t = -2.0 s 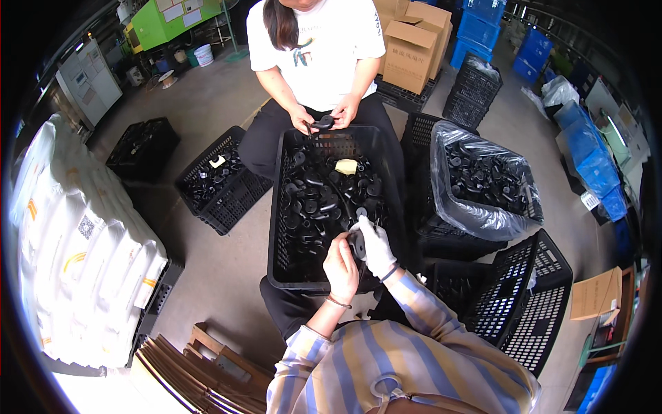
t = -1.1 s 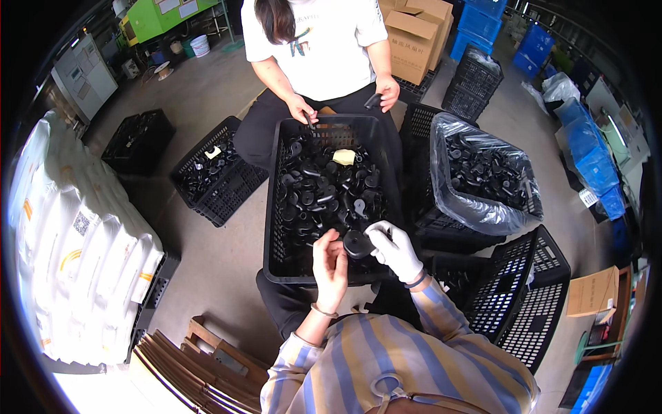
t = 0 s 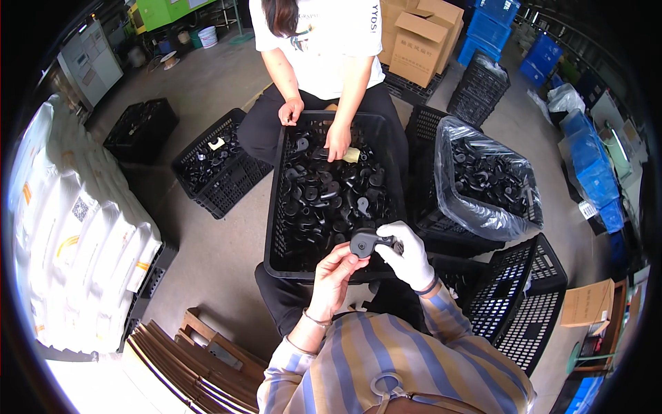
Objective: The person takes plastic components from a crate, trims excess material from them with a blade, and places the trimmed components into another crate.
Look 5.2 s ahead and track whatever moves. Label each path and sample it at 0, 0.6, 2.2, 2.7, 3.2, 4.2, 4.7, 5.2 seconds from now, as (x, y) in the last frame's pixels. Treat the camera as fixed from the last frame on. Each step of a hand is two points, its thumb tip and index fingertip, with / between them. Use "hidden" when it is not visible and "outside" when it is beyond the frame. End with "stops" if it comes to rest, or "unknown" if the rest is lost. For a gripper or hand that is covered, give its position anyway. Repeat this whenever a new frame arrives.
small black-handled trimming knife: (397, 246) (398, 248) (350, 255) (350, 254) (356, 254) (360, 231) (367, 227) (359, 234)
black plastic caster housing: (367, 244) (368, 248) (329, 247) (333, 247) (342, 254) (346, 254) (349, 252) (345, 259)
left hand: (354, 258)/(359, 247) (357, 259)/(353, 239) (335, 271)/(331, 242) (342, 272)/(331, 242) (350, 276)/(336, 248) (338, 271)/(343, 259) (346, 270)/(346, 258) (324, 256)/(349, 248)
right hand: (380, 247)/(383, 232) (383, 250)/(384, 237) (376, 261)/(364, 245) (375, 262)/(362, 244) (368, 253)/(370, 248) (352, 249)/(352, 241) (355, 239)/(353, 238) (354, 245)/(352, 240)

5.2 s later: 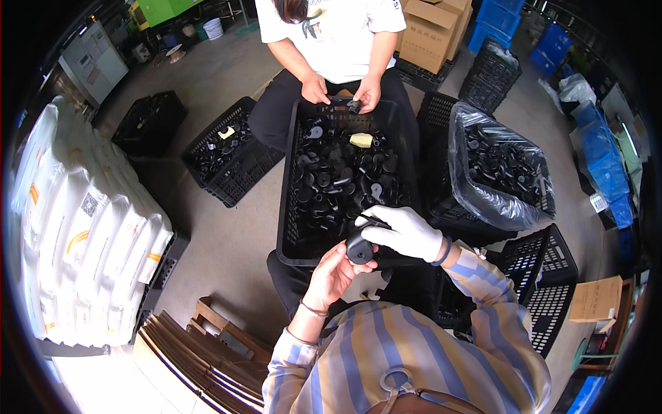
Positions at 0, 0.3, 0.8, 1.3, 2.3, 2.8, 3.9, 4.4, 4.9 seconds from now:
small black-handled trimming knife: (373, 220) (373, 240) (366, 244) (372, 249) (382, 219) (386, 224) (447, 242) (412, 220) (401, 217)
black plastic caster housing: (359, 246) (349, 237) (348, 234) (359, 243) (360, 243) (364, 244) hidden hidden hidden
black plastic caster housing: hidden hidden hidden hidden hidden hidden hidden (370, 213) (373, 234)
left hand: (338, 243)/(363, 235) (334, 244)/(350, 231) (342, 249)/(344, 233) (364, 267)/(353, 240) (351, 261)/(352, 245) (354, 260)/(355, 261) (325, 218)/(330, 204) (359, 221)/(356, 204) (363, 247)/(364, 225)
right hand: (368, 232)/(366, 227) (390, 243)/(391, 231) (386, 247)/(384, 230) (387, 248)/(390, 244) (370, 233)/(368, 230) (375, 232)/(373, 234) (447, 222)/(435, 225) (408, 216)/(395, 219) (388, 226)/(378, 218)

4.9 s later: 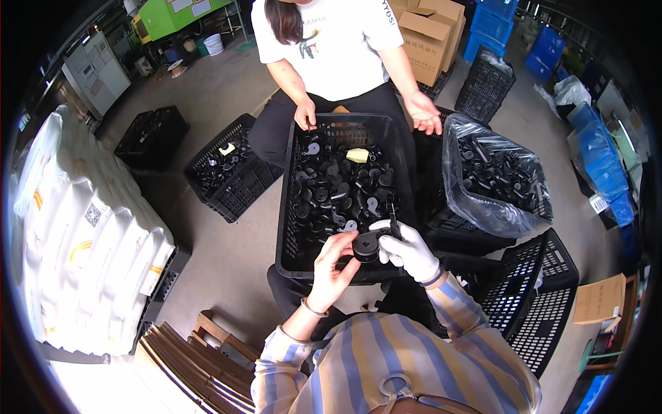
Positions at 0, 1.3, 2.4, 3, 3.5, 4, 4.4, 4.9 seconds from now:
small black-handled trimming knife: (395, 229) (396, 251) (397, 248) (458, 254) (462, 265) (392, 232) (393, 236) (385, 246)
black plastic caster housing: (368, 245) (364, 250) (368, 252) (462, 211) hidden hidden hidden hidden
black plastic caster housing: hidden hidden hidden hidden (332, 202) (369, 237) (368, 244) (368, 249)
left hand: (359, 258)/(359, 237) (357, 264)/(357, 252) (362, 269)/(366, 257) (357, 265)/(355, 256) (329, 223)/(334, 211) (358, 249)/(356, 241) (369, 259)/(358, 249) (371, 258)/(362, 243)
right hand: (383, 238)/(373, 230) (381, 257)/(377, 245) (379, 252)/(382, 240) (471, 221)/(453, 222) (464, 248)/(450, 248) (381, 242)/(373, 221) (379, 247)/(371, 230) (371, 245)/(371, 235)

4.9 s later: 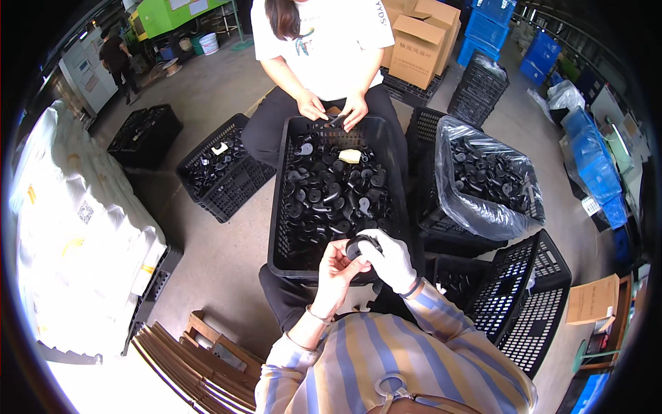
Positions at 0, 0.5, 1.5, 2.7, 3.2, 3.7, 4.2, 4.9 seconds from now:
small black-handled trimming knife: (376, 244) (385, 236) (380, 240) (397, 230) (499, 204) (457, 254) (386, 236) (391, 253)
black plastic caster housing: hidden hidden hidden hidden hidden (341, 225) (357, 242) (360, 252)
left hand: (362, 257)/(354, 242) (358, 254)/(347, 241) (365, 269)/(366, 259) (357, 270)/(362, 261) (327, 256)/(329, 246) (339, 229)/(342, 217) (342, 240)/(346, 223) (329, 237)/(352, 235)
right hand: (363, 243)/(362, 234) (369, 240)/(363, 234) (366, 236)/(374, 223) (381, 239)/(374, 243) (509, 192)/(495, 190) (453, 243)/(441, 243) (371, 240)/(365, 232) (375, 254)/(371, 242)

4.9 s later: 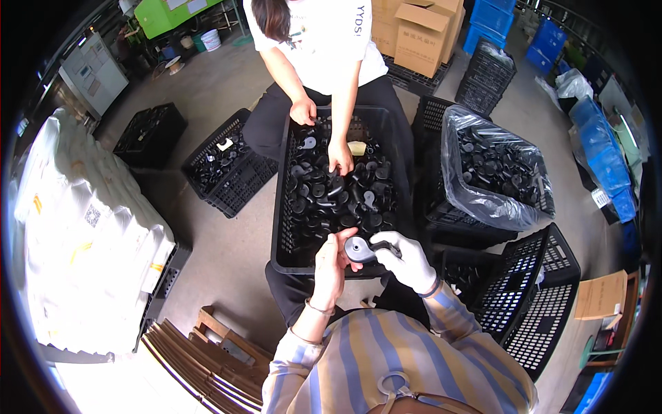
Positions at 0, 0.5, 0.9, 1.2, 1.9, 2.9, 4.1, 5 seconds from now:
small black-handled trimming knife: (394, 250) (396, 246) (399, 231) (406, 240) (388, 230) (382, 228) (449, 258) (389, 233)
black plastic caster housing: (362, 249) (367, 250) (371, 242) (377, 246) (380, 250) (374, 252) hidden hidden
left hand: (330, 234)/(355, 231) (347, 245)/(356, 232) (367, 263)/(363, 237) (368, 264)/(359, 235) (366, 269)/(365, 256) (372, 264)/(366, 257) (315, 230)/(318, 223) (341, 241)/(348, 239)
right hand: (378, 252)/(374, 239) (380, 245)/(382, 229) (382, 232)/(379, 228) (385, 238)/(386, 227) (372, 238)/(394, 235) (362, 234)/(383, 238) (453, 237)/(443, 237) (372, 237)/(381, 240)

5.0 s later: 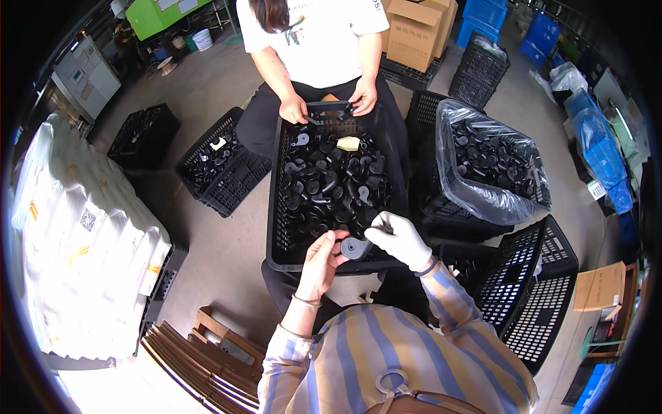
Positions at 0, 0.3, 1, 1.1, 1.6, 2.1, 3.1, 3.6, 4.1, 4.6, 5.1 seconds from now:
small black-handled trimming knife: (385, 228) (392, 227) (394, 224) (387, 233) (393, 235) (386, 210) hidden hidden hidden hidden hidden
black plastic caster housing: (356, 247) (362, 246) (362, 244) (361, 240) (367, 239) (374, 235) (350, 229) (352, 237) (344, 232) (350, 234) (358, 249)
left hand: (336, 237)/(343, 234) (357, 260)/(352, 242) (359, 257)/(357, 246) (354, 254)/(356, 245) (355, 253)/(358, 242) (375, 251)/(369, 249) (326, 221)/(340, 224) (360, 243)/(348, 223) (341, 236)/(334, 228) (353, 240)/(352, 233) (365, 253)/(357, 237)
right hand: (368, 232)/(376, 235) (374, 231)/(382, 233) (377, 227)/(381, 222) (371, 243)/(366, 230) (379, 239)/(375, 221) (373, 202)/(371, 217) (359, 211)/(354, 220) (353, 216)/(351, 225) (353, 218)/(352, 219) (356, 218)/(355, 221) (360, 219)/(362, 231)

